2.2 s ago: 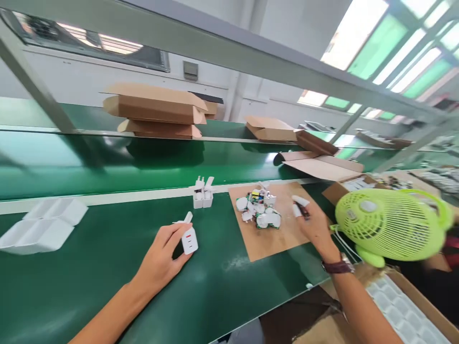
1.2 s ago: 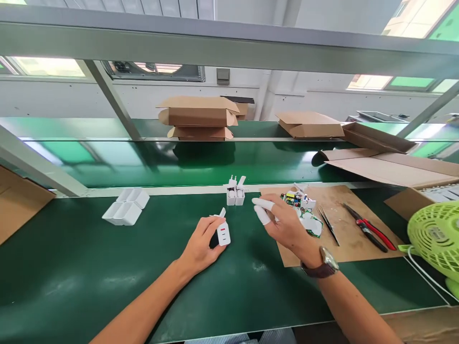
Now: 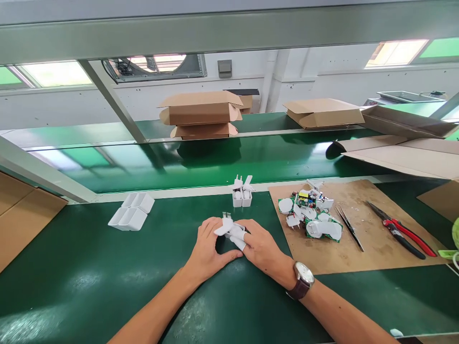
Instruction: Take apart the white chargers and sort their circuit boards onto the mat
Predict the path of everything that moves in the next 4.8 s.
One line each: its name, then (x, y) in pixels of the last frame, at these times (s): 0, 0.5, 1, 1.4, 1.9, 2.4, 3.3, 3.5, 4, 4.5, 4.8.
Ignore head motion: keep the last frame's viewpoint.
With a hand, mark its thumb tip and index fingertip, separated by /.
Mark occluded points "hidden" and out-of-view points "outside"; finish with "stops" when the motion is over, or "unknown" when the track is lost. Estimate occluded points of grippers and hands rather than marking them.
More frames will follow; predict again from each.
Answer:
white charger with plug: (229, 230) (226, 238) (228, 240) (228, 239) (219, 225) (221, 197) (229, 198) stops
white charger shell: (135, 219) (135, 219) (135, 219) (135, 219) (135, 219) (135, 219) (151, 221) (203, 221) (221, 226) (221, 224) (216, 224)
circuit board with white plug: hidden hidden hidden hidden hidden hidden hidden hidden hidden (294, 213) (242, 234)
left hand: (238, 249)/(230, 225) (231, 245)/(219, 222) (230, 246)/(225, 225) (231, 245)/(225, 224) (221, 232)/(211, 210) (224, 201)/(213, 188) (151, 224)/(147, 230) (202, 223)/(194, 229) (227, 237)/(222, 232) (225, 235)/(223, 235) (220, 234)/(218, 233)
right hand: (240, 236)/(226, 231) (232, 229)/(227, 230) (231, 231)/(224, 231) (232, 233)/(225, 233) (240, 232)/(229, 223) (238, 251)/(222, 241) (235, 251)/(220, 247) (234, 252)/(226, 246) (327, 213)/(308, 199) (284, 210)/(274, 200) (243, 243)/(242, 229)

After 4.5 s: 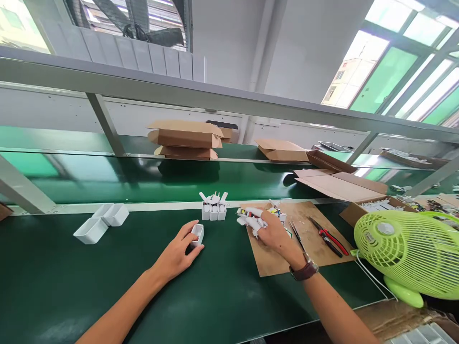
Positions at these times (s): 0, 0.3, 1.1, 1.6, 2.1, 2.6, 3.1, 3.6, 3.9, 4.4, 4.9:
circuit board with white plug: (257, 222) (216, 244) (218, 252) (214, 238) (210, 238) stops
left hand: (200, 244)/(198, 245) (195, 243)/(194, 242) (196, 245)/(196, 225) (197, 245)/(194, 221) (198, 246)/(203, 225) stops
right hand: (250, 219)/(243, 211) (216, 252)/(216, 239) (228, 256)/(216, 244) (222, 245)/(216, 231) (220, 248)/(213, 237) (220, 248)/(214, 243) (221, 248)/(213, 245) (220, 249)/(213, 244) (219, 249)/(213, 238) (219, 249)/(213, 241) (222, 250)/(213, 244)

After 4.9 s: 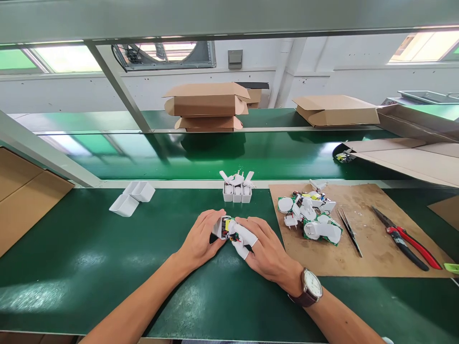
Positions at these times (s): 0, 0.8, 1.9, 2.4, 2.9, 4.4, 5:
white charger shell: (221, 227) (221, 227) (227, 231) (222, 233) (226, 235) (221, 231) (219, 228)
circuit board with white plug: (229, 228) (229, 227) (234, 232) (220, 235) (225, 237) hidden hidden
circuit board with white plug: (344, 157) (344, 157) (344, 157) (344, 157) (282, 153) (303, 207) (303, 207)
left hand: (223, 232)/(225, 212) (223, 230)/(224, 211) (226, 236)/(228, 214) (224, 235)/(225, 211) (226, 223)/(231, 226) (209, 226)/(207, 198) (212, 222)/(208, 203)
right hand: (245, 240)/(234, 234) (246, 239)/(234, 224) (231, 252)/(233, 221) (301, 172)/(302, 164) (288, 156)/(293, 152) (229, 236)/(217, 231) (231, 236)/(223, 227)

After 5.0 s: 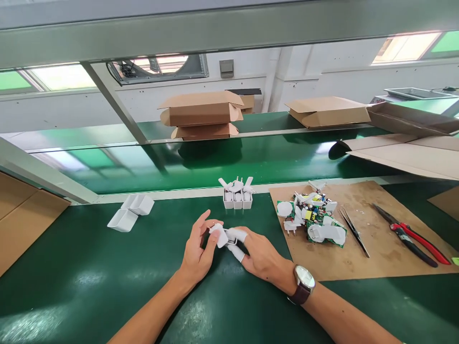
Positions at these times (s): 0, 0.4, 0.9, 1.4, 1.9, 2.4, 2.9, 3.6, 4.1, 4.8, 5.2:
white charger shell: (222, 237) (219, 235) (229, 235) (232, 241) (233, 241) (226, 232) (227, 234) (232, 241) (232, 241) (230, 240) (222, 235)
left hand: (214, 231)/(208, 211) (213, 229)/(209, 213) (231, 252)/(212, 213) (229, 248)/(219, 224) (229, 248)/(219, 224) (239, 258)/(208, 209) (236, 250)/(210, 209) (231, 249)/(216, 222) (230, 249)/(218, 221) (229, 248)/(218, 220) (225, 241)/(217, 216)
right hand: (235, 244)/(226, 235) (233, 244)/(224, 238) (235, 233)/(228, 224) (234, 235)/(223, 230) (234, 235)/(223, 233) (240, 240)/(225, 235) (237, 232)/(231, 224) (234, 235)/(227, 234) (235, 237)/(227, 232) (234, 236)/(228, 234) (238, 236)/(230, 225)

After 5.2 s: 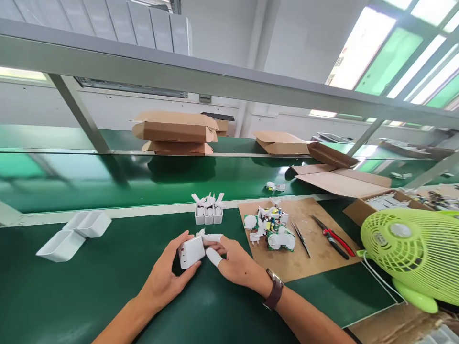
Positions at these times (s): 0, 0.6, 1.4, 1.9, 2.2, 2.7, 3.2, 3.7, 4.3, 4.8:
metal tweezers: (301, 239) (301, 239) (301, 239) (318, 225) (297, 234) (228, 241) (235, 254) (229, 258) (225, 283) (307, 234)
white charger shell: (191, 252) (195, 253) (193, 252) (194, 256) (188, 251) (192, 254) (198, 259) stops
circuit board with white plug: (274, 187) (262, 185) (276, 216) (276, 216) (276, 216) (276, 216) (276, 216) (276, 216) (276, 216) hidden
left hand: (194, 259)/(187, 232) (195, 259)/(192, 233) (196, 259)/(188, 232) (198, 262)/(194, 238) (193, 253)/(190, 235) (196, 260)/(192, 233) (200, 261)/(204, 243) (202, 261)/(205, 243) (201, 259)/(205, 242) (199, 260)/(201, 242)
right hand: (207, 250)/(200, 240) (256, 187)/(258, 182) (290, 221)/(281, 213) (323, 228)/(317, 222) (291, 236)/(289, 217) (223, 244)/(217, 246) (217, 253)/(214, 255) (212, 255)/(208, 259) (211, 272)/(203, 274) (286, 220)/(281, 214)

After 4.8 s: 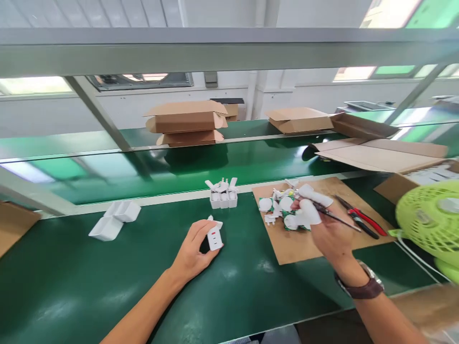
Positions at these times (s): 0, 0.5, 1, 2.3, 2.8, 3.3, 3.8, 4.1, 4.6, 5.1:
metal tweezers: (327, 212) (321, 214) (318, 219) stops
white charger shell: (214, 238) (214, 237) (214, 237) (199, 223) (199, 197) (206, 200) stops
white charger shell: (106, 228) (106, 228) (106, 228) (106, 228) (106, 228) (106, 228) (125, 224) (134, 209) (137, 218) (207, 228)
left hand: (217, 240)/(217, 224) (216, 241)/(216, 224) (217, 239)/(216, 224) (205, 227)/(195, 212) (202, 202)/(193, 190) (152, 209)/(145, 197) (132, 225)/(133, 230) (139, 206)/(135, 207) (143, 214)/(132, 217) (214, 228)/(210, 215)
right hand: (302, 199)/(297, 194) (327, 218)/(324, 214) (323, 226)/(319, 227) (216, 242)/(207, 235) (212, 261)/(211, 259) (218, 267)/(214, 266) (219, 265)/(214, 266) (216, 261)/(215, 265) (214, 266)/(214, 260) (235, 228)/(230, 219)

